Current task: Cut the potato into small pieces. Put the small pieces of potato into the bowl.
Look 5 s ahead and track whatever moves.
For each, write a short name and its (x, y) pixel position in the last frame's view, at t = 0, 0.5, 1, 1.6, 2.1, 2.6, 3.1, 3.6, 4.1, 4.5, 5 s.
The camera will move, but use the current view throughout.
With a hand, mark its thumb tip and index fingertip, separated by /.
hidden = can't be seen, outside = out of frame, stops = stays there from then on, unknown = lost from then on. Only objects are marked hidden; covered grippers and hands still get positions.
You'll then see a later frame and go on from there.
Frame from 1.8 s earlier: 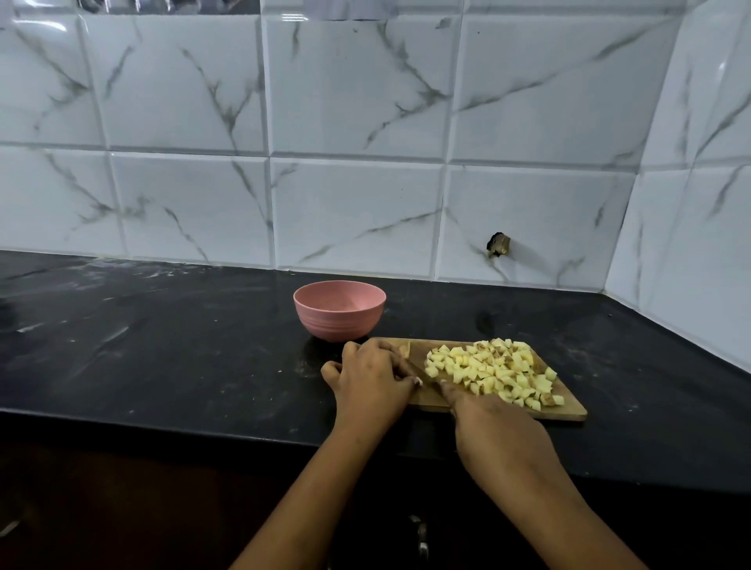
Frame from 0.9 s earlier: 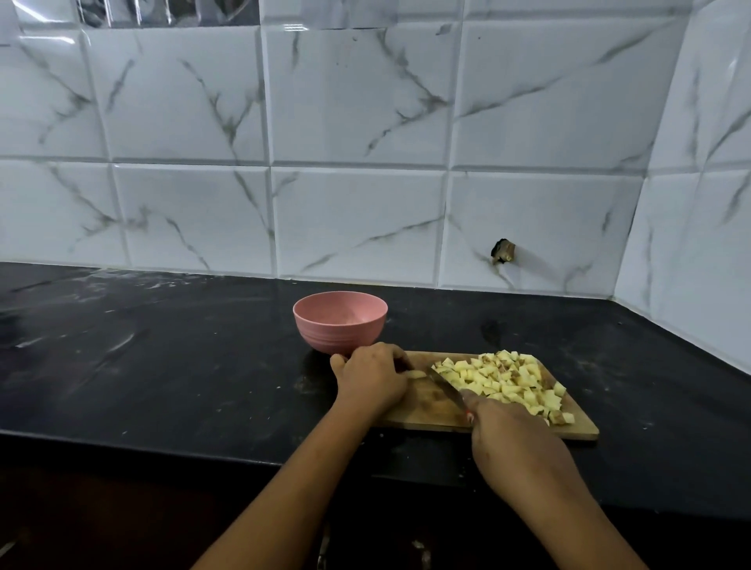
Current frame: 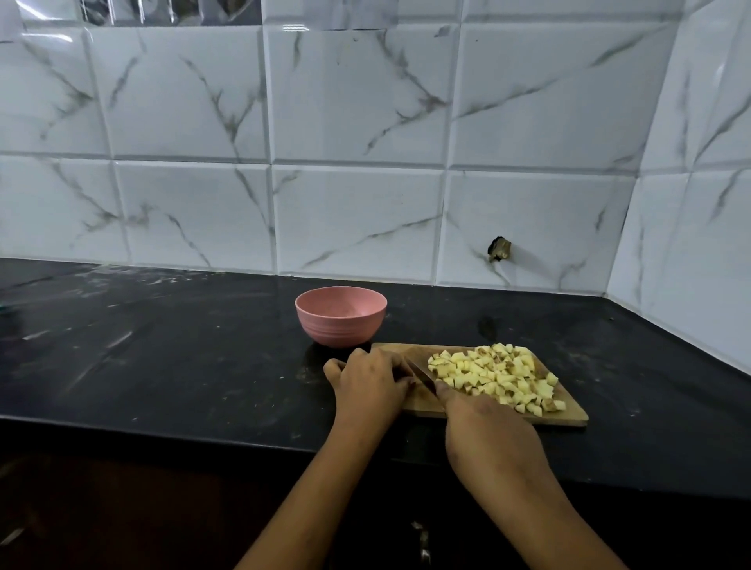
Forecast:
knife with red handle: (431, 383) (439, 379) (422, 380) (432, 393) (434, 400) (510, 420) (600, 361) (598, 397) hidden hidden hidden
left hand: (409, 365)/(406, 363) (409, 366)/(408, 362) (408, 365)/(406, 363) (406, 364)/(402, 362) (407, 364)/(399, 365) (406, 367)/(403, 366) (429, 343)/(444, 346) (444, 330)/(453, 331) (451, 323)/(450, 325) (454, 303)/(464, 327) (417, 292)/(435, 313)
right hand: (461, 405)/(435, 351) (464, 396)/(443, 346) (445, 404)/(425, 359) (453, 405)/(431, 362) (450, 409)/(429, 393) (521, 411)/(490, 405) (603, 372)/(586, 344) (587, 364)/(570, 361) (493, 314)/(474, 339) (470, 309)/(454, 337) (432, 325)/(432, 349)

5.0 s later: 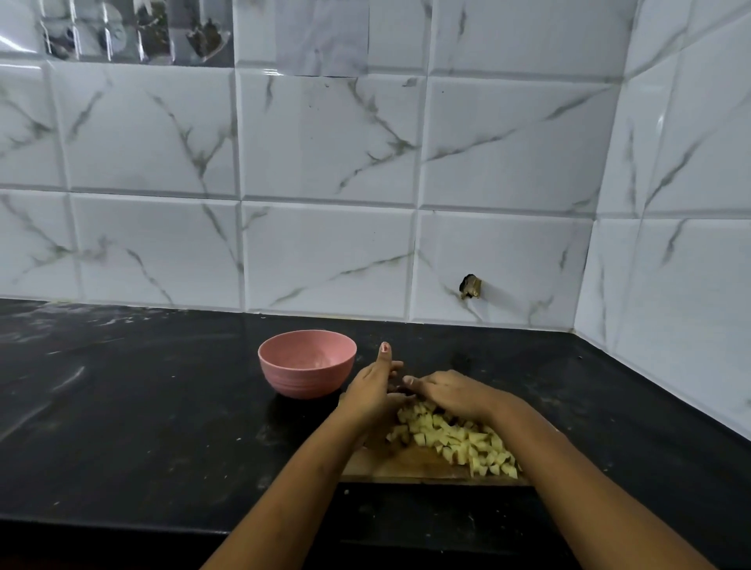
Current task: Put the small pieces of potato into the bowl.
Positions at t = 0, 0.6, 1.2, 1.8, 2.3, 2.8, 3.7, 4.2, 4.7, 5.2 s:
pink plastic bowl: (307, 363) (307, 359) (423, 350) (417, 356) (428, 352) stops
diced potato pieces: (452, 437) (463, 428) (463, 428) (463, 428) (459, 432) (468, 438) (450, 425) (428, 375) (432, 320) (459, 422)
left hand: (386, 342)/(404, 361) (241, 329)/(271, 327) (345, 326)/(371, 327) (377, 348)/(386, 357) (388, 348)/(410, 364) (422, 355)/(426, 379) (400, 352)/(422, 370) (396, 343)/(424, 347) (403, 291)/(432, 296) (396, 291)/(433, 301)
right hand: (402, 375)/(402, 398) (331, 383)/(325, 361) (442, 377)/(449, 357) (464, 372)/(449, 376) (415, 373)/(406, 392) (431, 371)/(419, 378) (425, 353)/(416, 372) (427, 336)/(411, 352) (436, 287)/(419, 299) (428, 292)/(419, 309)

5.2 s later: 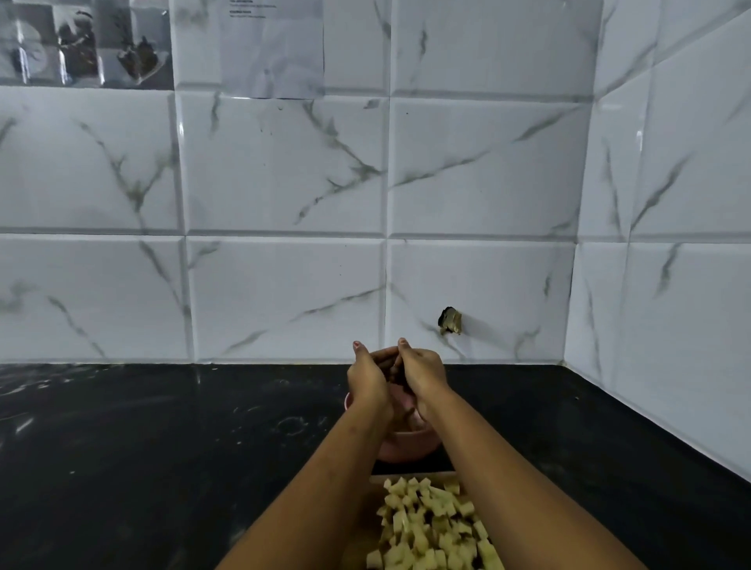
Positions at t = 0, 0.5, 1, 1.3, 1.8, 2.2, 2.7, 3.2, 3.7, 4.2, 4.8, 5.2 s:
diced potato pieces: (432, 525) (432, 525) (456, 560) (450, 569) outside (435, 567) (425, 521) (422, 496) (419, 473) (419, 443) (398, 358) (406, 414)
left hand: (361, 342)/(406, 352) (323, 339)/(371, 352) (374, 434)/(390, 458) (399, 434)/(407, 464) (393, 432)/(413, 462) (389, 442)/(413, 465) (379, 435)/(405, 457) (412, 436)/(430, 477) (377, 448)/(418, 449) (371, 421)/(414, 413) (363, 333)/(404, 337) (363, 344)/(403, 355)
right hand: (400, 340)/(390, 363) (405, 365)/(402, 384) (443, 471)/(433, 464) (413, 463)/(403, 468) (433, 504)/(415, 472) outside/(413, 467) (404, 509)/(400, 474) (426, 437)/(412, 474) (430, 439)/(411, 454) (431, 409)/(411, 419) (406, 329)/(394, 342) (404, 343)/(393, 365)

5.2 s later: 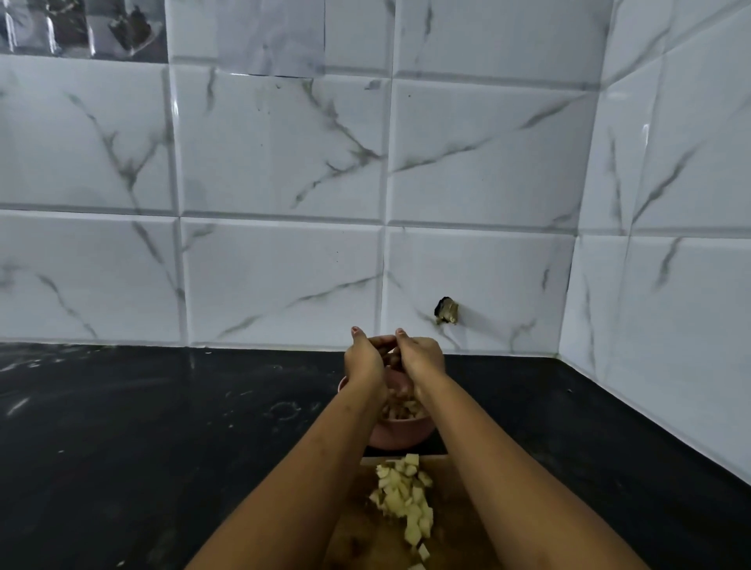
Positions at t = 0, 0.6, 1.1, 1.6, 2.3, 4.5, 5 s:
diced potato pieces: (399, 402) (397, 422) stops
left hand: (357, 330)/(398, 343) (341, 324)/(381, 324) (312, 371)/(355, 379) (343, 414)/(367, 431) (326, 402)/(366, 434) (387, 342)/(402, 335) (330, 371)/(353, 369)
right hand: (399, 330)/(388, 352) (378, 337)/(365, 343) (431, 437)/(415, 440) (381, 446)/(372, 454) (355, 508)/(356, 454) (411, 344)/(397, 346) (391, 418)/(381, 418)

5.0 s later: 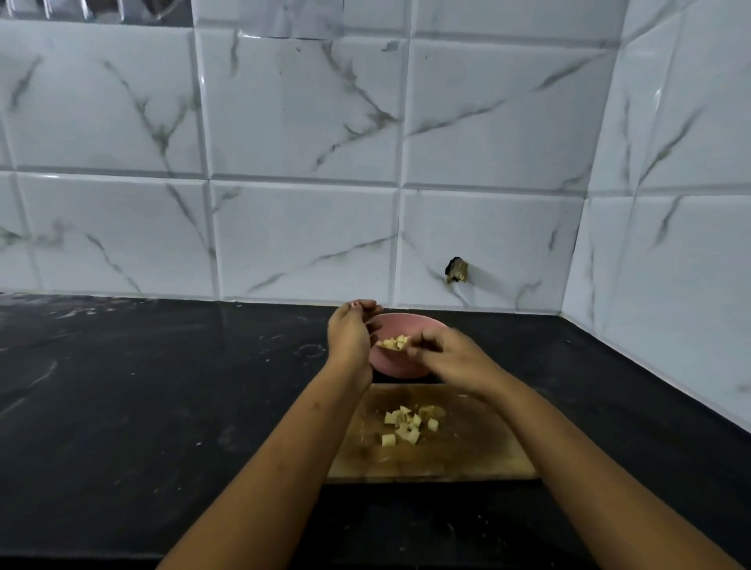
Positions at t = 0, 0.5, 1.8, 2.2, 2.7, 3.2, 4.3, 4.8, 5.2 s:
diced potato pieces: (398, 344) (398, 344) (398, 344) (398, 344) (398, 344) (398, 344) (398, 344) (371, 394) (387, 356)
left hand: (355, 309)/(375, 306) (381, 375)/(387, 368) (359, 364)/(377, 364) (372, 366)/(385, 365) (360, 354)/(389, 353) (353, 363)/(381, 354) (330, 375)/(363, 358) (341, 372)/(377, 356) (363, 326)/(392, 310)
right hand: (406, 347)/(398, 348) (446, 411)/(422, 403) (387, 402)/(390, 399) (395, 396)/(396, 414) (378, 346)/(370, 364) (366, 331)/(356, 331) (426, 428)/(410, 427) (388, 358)/(382, 358) (388, 325)/(375, 326)

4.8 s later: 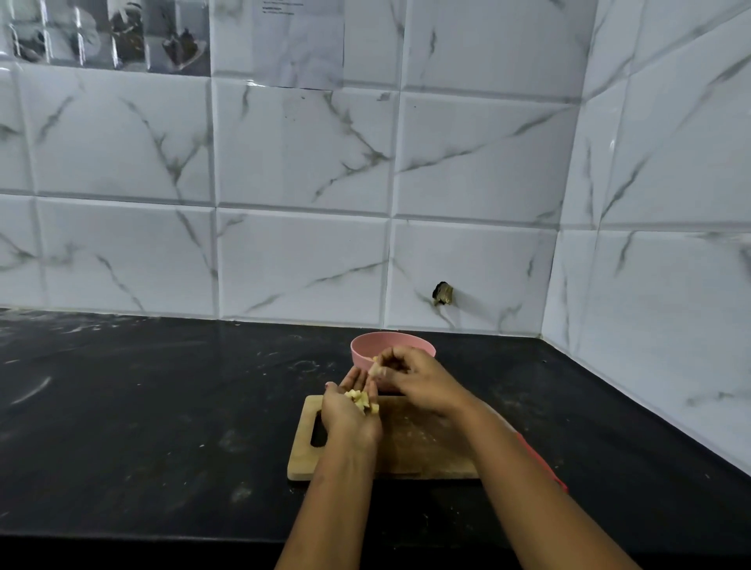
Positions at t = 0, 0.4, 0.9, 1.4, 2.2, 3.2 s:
pink plastic bowl: (393, 355) (393, 355) (393, 355) (393, 355) (402, 373) (400, 392)
diced potato pieces: (360, 401) (375, 365) (395, 328) (398, 359) (402, 372) (401, 388)
left hand: (334, 381)/(366, 366) (354, 339)/(379, 325) (356, 285)/(389, 286) (342, 289)/(376, 293) (353, 322)/(366, 345) (323, 350)/(320, 357)
right hand: (375, 367)/(370, 367) (377, 339)/(364, 339) (391, 302)/(376, 310) (410, 319)/(410, 307) (441, 357)/(429, 363) (495, 405)/(505, 422)

